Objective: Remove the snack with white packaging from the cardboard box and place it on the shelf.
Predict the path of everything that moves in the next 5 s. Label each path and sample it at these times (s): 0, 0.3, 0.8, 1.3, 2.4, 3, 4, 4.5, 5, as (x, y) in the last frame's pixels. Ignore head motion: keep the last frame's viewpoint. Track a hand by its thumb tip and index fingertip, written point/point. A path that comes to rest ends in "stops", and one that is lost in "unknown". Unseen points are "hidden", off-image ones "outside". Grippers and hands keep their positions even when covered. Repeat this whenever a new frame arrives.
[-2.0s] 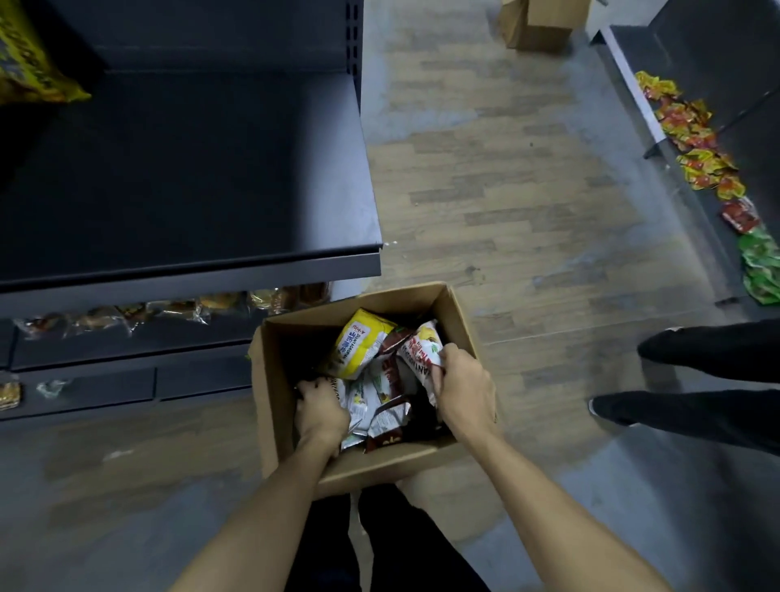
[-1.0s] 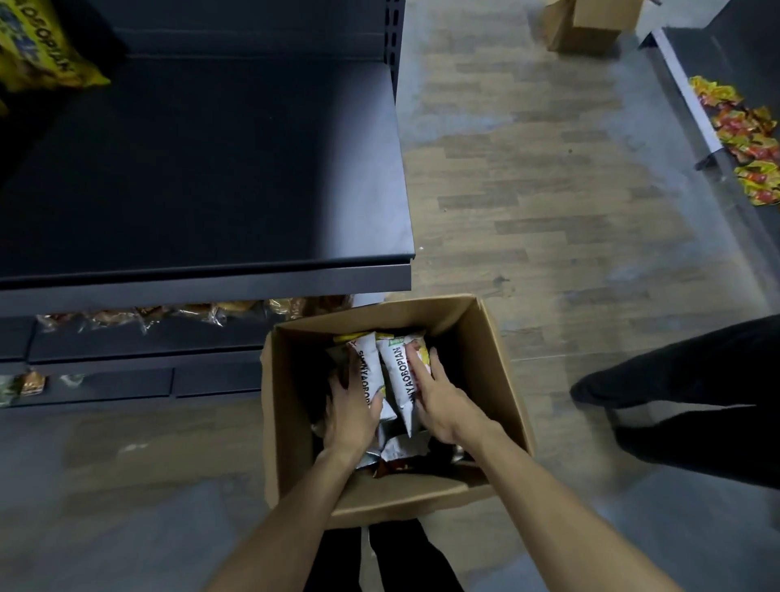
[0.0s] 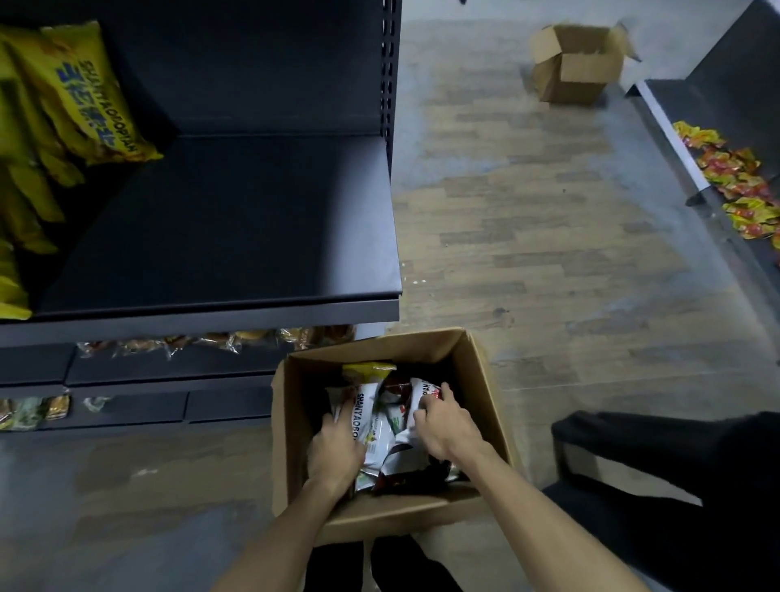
white snack bag with red lettering: (361, 415) (353, 421) (356, 426) (368, 412) outside hidden outside outside outside
white snack bag with red lettering: (419, 406) (402, 422) (388, 433) (408, 393) outside hidden outside outside outside
left hand: (358, 437)/(351, 393) (346, 442)/(342, 399) (365, 450)/(338, 397) (376, 433)/(358, 388) unknown
right hand: (419, 409)/(423, 409) (430, 434)/(410, 406) (415, 416)/(393, 393) (407, 417)/(423, 380) unknown

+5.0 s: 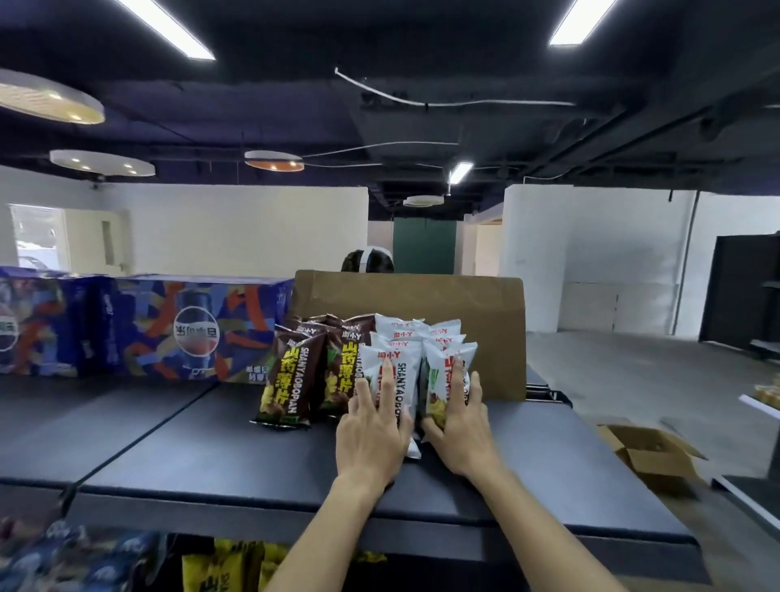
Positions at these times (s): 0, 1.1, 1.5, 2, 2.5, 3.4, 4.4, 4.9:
left hand: (406, 405)/(384, 360) (408, 408)/(394, 364) (412, 409)/(389, 363) (510, 530)/(500, 516) outside outside outside outside
right hand: (424, 417)/(459, 355) (428, 410)/(459, 357) (422, 417)/(458, 366) (514, 525)/(520, 488) outside outside outside outside

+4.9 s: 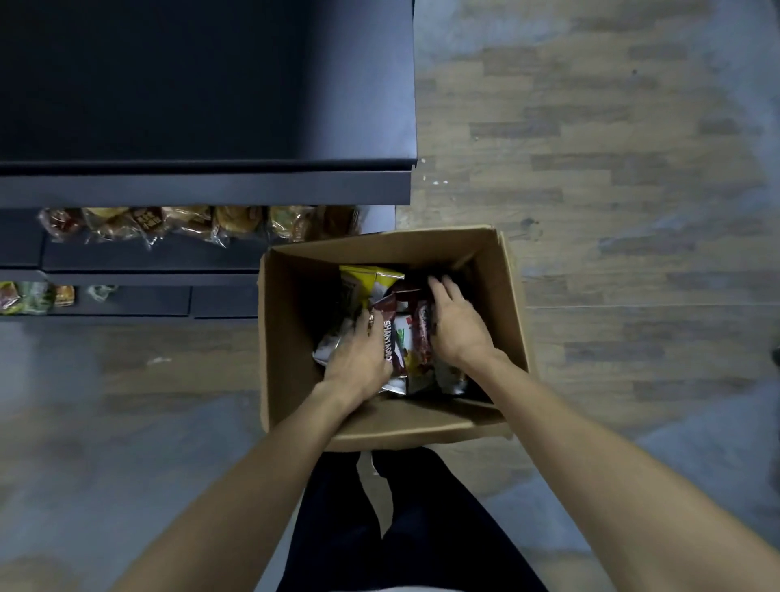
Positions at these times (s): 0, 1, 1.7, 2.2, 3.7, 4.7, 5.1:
brown snack bag: (384, 341) (352, 349) (358, 362) (364, 345) hidden hidden hidden
brown snack bag: (424, 330) (417, 341) (400, 326) (406, 328) hidden hidden hidden
left hand: (383, 361)/(378, 312) (343, 346)/(347, 312) (370, 370)/(344, 321) (367, 356)/(359, 306) unknown
right hand: (434, 326)/(432, 277) (447, 360)/(443, 353) (393, 350)/(398, 298) (403, 350)/(418, 302) unknown

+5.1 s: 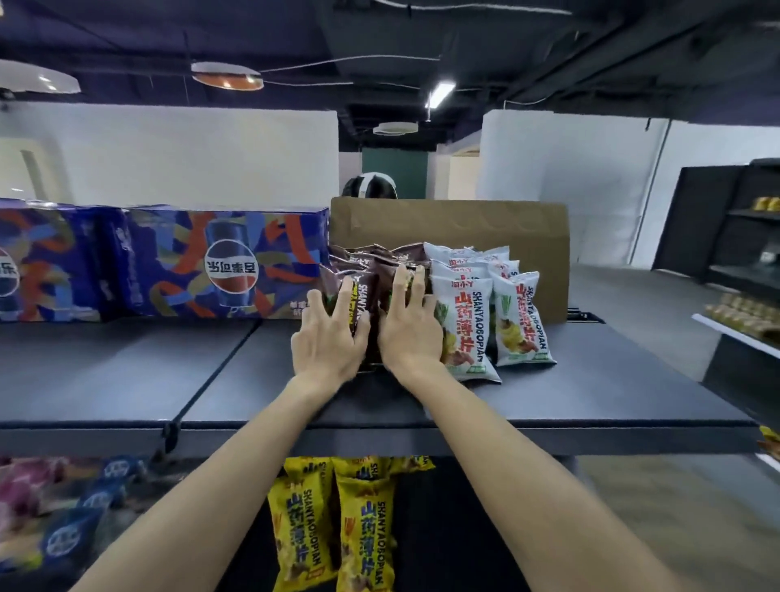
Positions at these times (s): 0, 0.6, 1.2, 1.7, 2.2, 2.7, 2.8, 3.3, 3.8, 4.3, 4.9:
brown snack bag: (403, 305) (404, 312) (398, 321) (407, 322) stops
left hand: (364, 313)/(346, 279) (358, 308)/(342, 278) (356, 357)/(355, 312) (534, 423)/(527, 409) outside outside outside outside outside outside outside
right hand: (389, 311)/(407, 266) (376, 336)/(399, 292) (405, 362)/(412, 342) (560, 436)/(562, 405) outside outside outside outside outside outside outside

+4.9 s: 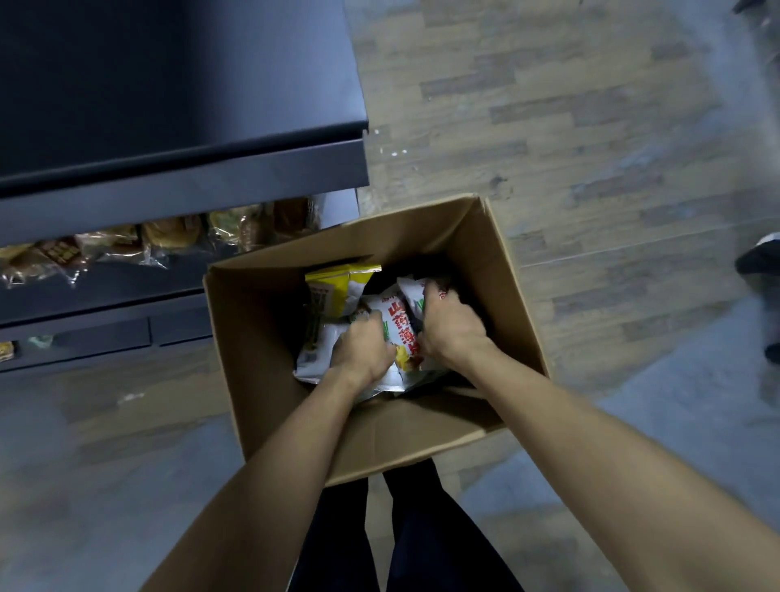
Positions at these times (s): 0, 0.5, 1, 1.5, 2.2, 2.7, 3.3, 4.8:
white snack bag with red lettering: (394, 334) (394, 327) (368, 339) (345, 341) (348, 347) (254, 351) hidden hidden
white snack bag with red lettering: (424, 311) (434, 301) (424, 307) (385, 308) (414, 306) (427, 319) hidden hidden
left hand: (387, 343)/(379, 328) (407, 326)/(390, 309) (372, 366)/(357, 314) (364, 360)/(332, 307) (358, 346)/(335, 303) (274, 362)/(228, 273) unknown
right hand: (424, 327)/(434, 280) (443, 320)/(445, 261) (427, 320)/(432, 269) (373, 329)/(397, 280) (421, 326)/(423, 272) (426, 351)/(441, 270) unknown

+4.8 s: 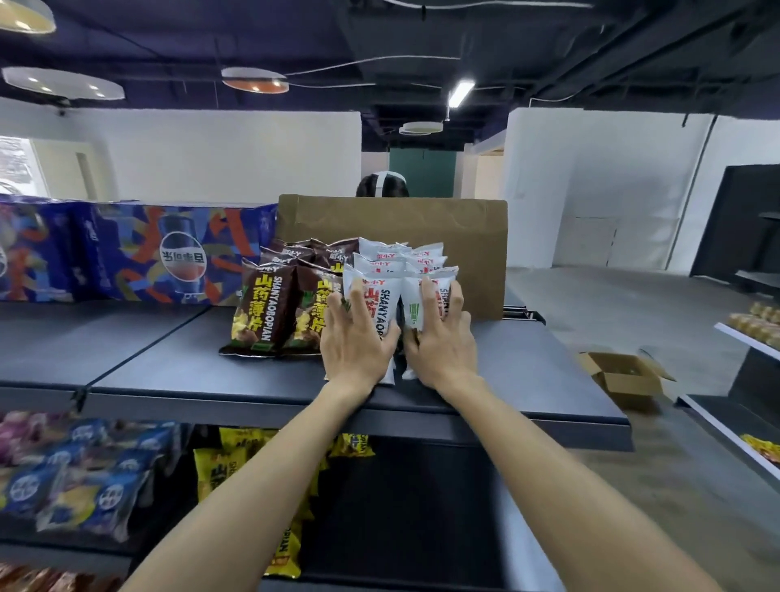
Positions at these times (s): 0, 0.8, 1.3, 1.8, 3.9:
white snack bag with red lettering: (429, 315) (431, 326) (434, 333) (434, 333) hidden
left hand: (392, 322)/(358, 288) (374, 377)/(351, 322) (395, 427)/(397, 396) outside/(553, 585) outside
right hand: (405, 325)/(426, 280) (409, 372)/(435, 331) (450, 407)/(456, 382) outside/(614, 581) outside

